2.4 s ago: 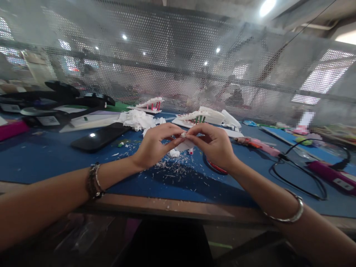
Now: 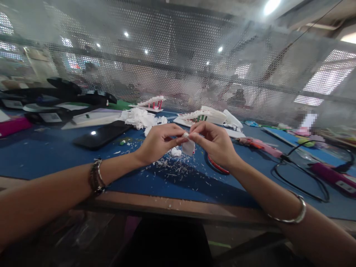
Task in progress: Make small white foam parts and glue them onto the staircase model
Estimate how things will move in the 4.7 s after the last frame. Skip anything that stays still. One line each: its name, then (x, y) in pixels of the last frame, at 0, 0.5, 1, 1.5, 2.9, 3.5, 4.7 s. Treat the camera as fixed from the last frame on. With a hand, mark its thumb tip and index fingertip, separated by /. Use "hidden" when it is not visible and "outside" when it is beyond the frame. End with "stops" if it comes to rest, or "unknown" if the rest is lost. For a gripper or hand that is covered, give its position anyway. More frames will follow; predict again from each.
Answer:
small white foam piece: (188, 145) (186, 143) (186, 142) (187, 137) (190, 147) (191, 144) (186, 138)
left hand: (188, 140)/(188, 140) (184, 139)/(193, 139) (188, 138)/(187, 131) (184, 134)/(189, 132) (188, 141)/(192, 140) (189, 143)/(191, 139) (185, 140)/(191, 132)
right hand: (190, 136)/(194, 139) (190, 140)/(194, 140) (190, 137)/(189, 139) (191, 136)/(194, 138) (191, 141)/(186, 142) (189, 139)/(191, 140) (190, 138)/(189, 138)

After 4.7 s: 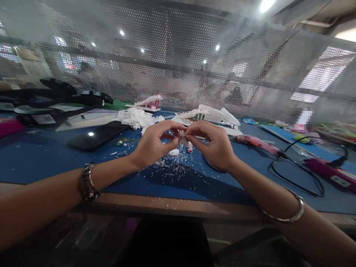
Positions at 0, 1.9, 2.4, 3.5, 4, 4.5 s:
small white foam piece: (182, 136) (182, 134) (182, 129) (182, 128) (181, 135) (180, 142)
pink hot glue gun: (256, 142) (259, 128) (228, 101) (219, 108) (248, 127) (254, 142)
left hand: (181, 138)/(188, 131) (180, 134)/(181, 132) (181, 136)/(180, 134) (179, 137)/(180, 136) (179, 132)/(175, 122) (183, 136)/(178, 124)
right hand: (187, 136)/(185, 137) (263, 130)/(271, 138) (229, 118)/(239, 103) (225, 122)/(227, 107) (248, 131)/(259, 135) (256, 141)/(271, 150)

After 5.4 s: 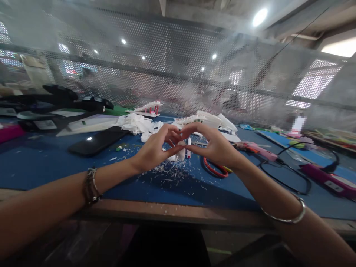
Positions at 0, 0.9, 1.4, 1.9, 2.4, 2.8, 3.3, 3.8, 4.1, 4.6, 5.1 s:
left hand: (183, 148)/(178, 135) (182, 148)/(182, 133) (183, 149)/(182, 134) (183, 152)/(183, 137) (184, 153)/(184, 137) (184, 156)/(184, 138) (182, 155)/(182, 138) (183, 146)/(179, 132) (182, 146)/(178, 130) (182, 147)/(181, 128) (183, 149)/(184, 127)
right hand: (183, 148)/(180, 134) (191, 141)/(189, 138) (183, 151)/(183, 145) (185, 154)/(184, 150) (187, 156)/(184, 152) (187, 156)/(184, 154) (187, 148)/(182, 150) (195, 140)/(193, 146) (196, 138)/(193, 139) (193, 137)/(200, 147) (179, 149)/(174, 146)

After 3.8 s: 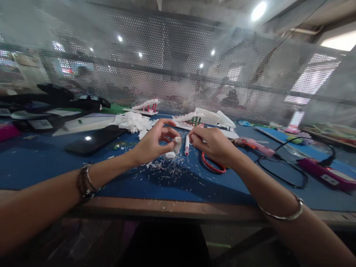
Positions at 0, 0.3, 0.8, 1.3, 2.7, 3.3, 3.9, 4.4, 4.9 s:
small white foam piece: (177, 145) (177, 146) (175, 147) (175, 149) (175, 146) (179, 145) (175, 146) (171, 153) (166, 155)
left hand: (180, 143)/(176, 129) (179, 143)/(175, 127) (179, 144)/(178, 125) (180, 146)/(181, 124) (183, 143)/(175, 160) (183, 140)/(173, 156) (181, 142)/(166, 154) (179, 149)/(173, 163) (181, 146)/(173, 166)
right hand: (192, 137)/(190, 143) (193, 134)/(190, 136) (190, 134)/(197, 144) (176, 146)/(171, 143) (181, 146)/(168, 141) (176, 156)/(167, 138) (178, 153)/(165, 137) (178, 153)/(167, 153) (175, 156)/(173, 153)

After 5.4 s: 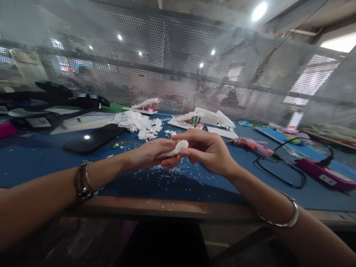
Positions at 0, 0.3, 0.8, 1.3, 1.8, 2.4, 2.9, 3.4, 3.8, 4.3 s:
small white foam piece: (177, 148) (180, 151) (182, 149) (182, 148) (183, 153) (176, 144) (180, 142) (178, 135) (171, 125) (171, 125)
red and yellow scissors: hidden hidden hidden hidden hidden (208, 162) (208, 162) (212, 144) (209, 138) (199, 146)
left hand: (183, 145)/(176, 163) (185, 147)/(181, 160) (185, 152)/(179, 159) (188, 152)/(182, 157) (184, 153)/(180, 157) (181, 140)/(171, 150) (182, 141)/(175, 149) (179, 138)/(178, 144) (173, 127)/(170, 134) (173, 128)/(169, 134)
right hand: (179, 153)/(170, 142) (180, 153)/(170, 148) (178, 152)/(171, 147) (178, 151)/(170, 147) (175, 161)/(169, 155) (189, 138)/(182, 141) (209, 153)/(219, 157) (216, 147)/(219, 148) (193, 143)/(203, 145) (184, 157)/(195, 147)

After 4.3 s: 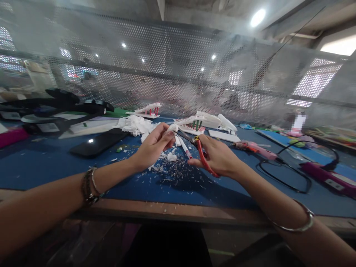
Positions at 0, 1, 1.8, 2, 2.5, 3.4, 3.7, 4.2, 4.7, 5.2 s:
small white foam piece: (173, 129) (177, 133) (181, 140) (182, 143) (182, 144) (180, 152) (180, 152) (179, 152) (178, 152) (176, 151)
red and yellow scissors: (200, 150) (201, 153) (203, 153) (199, 155) (199, 157) stops
left hand: (175, 132)/(172, 138) (179, 136)/(174, 141) (184, 147)/(183, 151) (185, 149)/(185, 154) (185, 149)/(180, 158) (182, 154)/(182, 163) (182, 151)/(182, 161) (180, 147)/(177, 157) (179, 149)/(175, 159) (179, 147)/(170, 157)
right hand: (186, 160)/(197, 150) (186, 154)/(200, 159) (185, 156)/(201, 155) (181, 160)/(194, 150) (180, 158)/(196, 159) (179, 161)/(196, 161) (180, 159)/(197, 162) (180, 161)/(196, 163) (179, 160)/(196, 165) (179, 159)/(197, 167)

